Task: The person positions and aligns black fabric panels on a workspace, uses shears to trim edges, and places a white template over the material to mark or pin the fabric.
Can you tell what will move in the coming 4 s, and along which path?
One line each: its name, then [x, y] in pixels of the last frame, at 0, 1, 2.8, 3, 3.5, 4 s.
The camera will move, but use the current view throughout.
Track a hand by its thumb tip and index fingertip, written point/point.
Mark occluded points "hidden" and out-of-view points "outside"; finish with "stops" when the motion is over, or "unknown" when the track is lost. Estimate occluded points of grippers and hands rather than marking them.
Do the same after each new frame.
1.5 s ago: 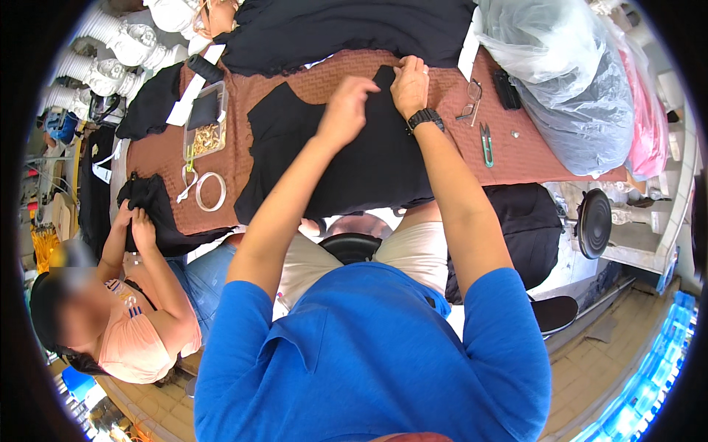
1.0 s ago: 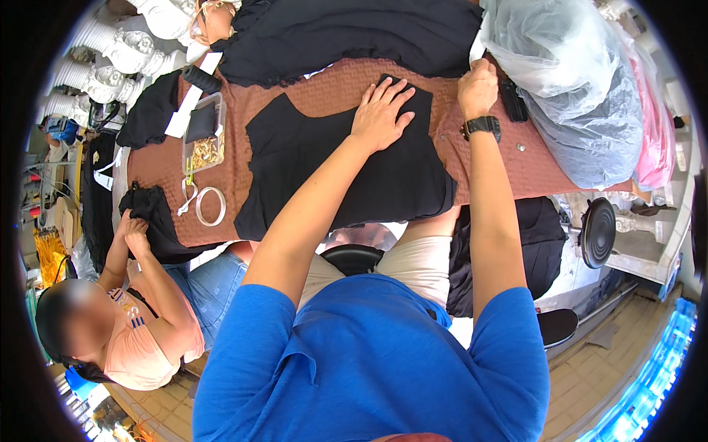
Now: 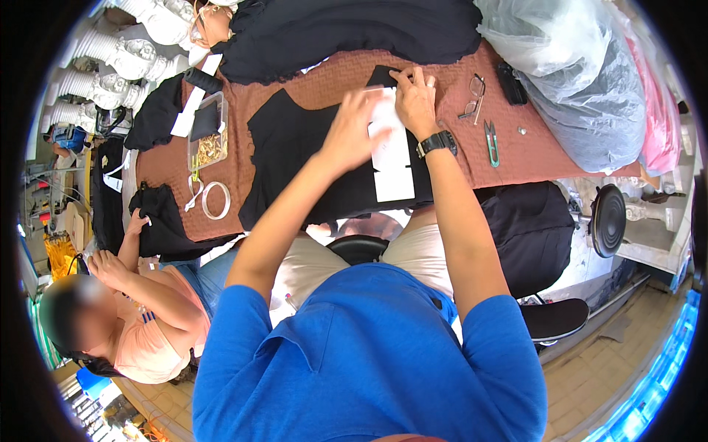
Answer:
white notched paper template: [391, 146] [375, 119] stops
left hand: [391, 131]/[389, 99] [387, 172]/[388, 140] stops
right hand: [402, 87]/[392, 73] [389, 83]/[388, 68] [382, 81]/[390, 67] stops

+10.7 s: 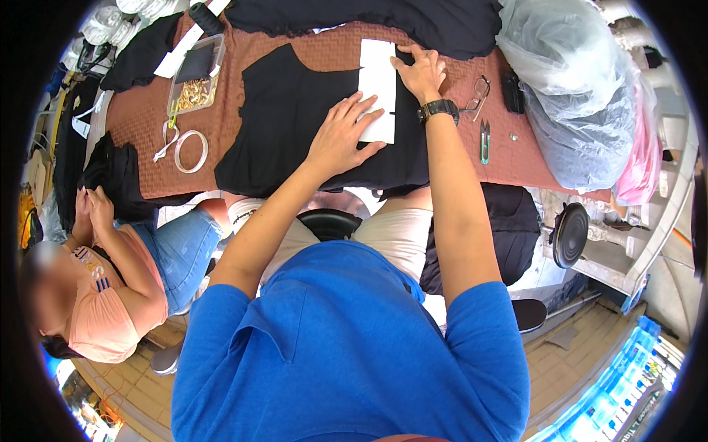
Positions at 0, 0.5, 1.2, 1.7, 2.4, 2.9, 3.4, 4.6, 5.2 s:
small gold metal trim piece: hidden hidden hidden hidden hidden hidden [334, 87] [434, 119] [430, 118]
right hand: [392, 61]/[401, 49] [390, 61]/[400, 48] [390, 61]/[401, 48] [396, 62]/[405, 48] [186, 102]/[185, 101] [186, 95]/[182, 89] [341, 89]/[340, 81] [435, 125]/[438, 114] [431, 124]/[433, 115]

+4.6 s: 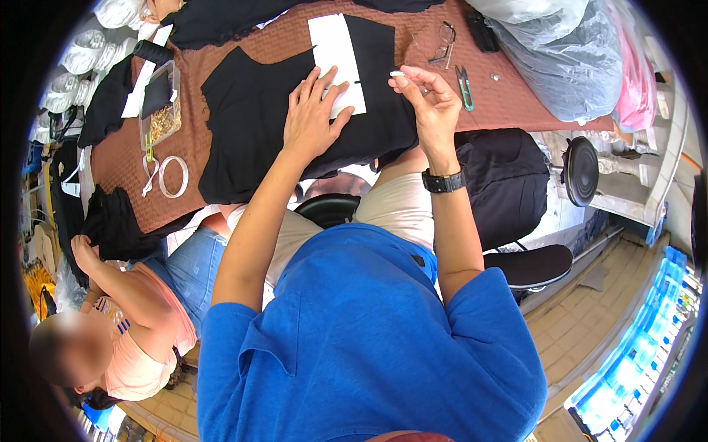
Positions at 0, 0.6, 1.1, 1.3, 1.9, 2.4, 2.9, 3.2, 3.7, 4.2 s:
small gold metal trim piece: [396, 74] [393, 74] [358, 83] [360, 82] [361, 79] [364, 79] [363, 81] [365, 81] [359, 82] [359, 82]
right hand: [401, 81]/[402, 68] [398, 81]/[397, 71] [366, 80]/[365, 76] [368, 77]/[368, 73] [366, 78]/[368, 74] [369, 78]/[373, 73] [369, 79]/[373, 77] [372, 77]/[376, 75] [226, 97]/[226, 85] [173, 97]/[172, 90]

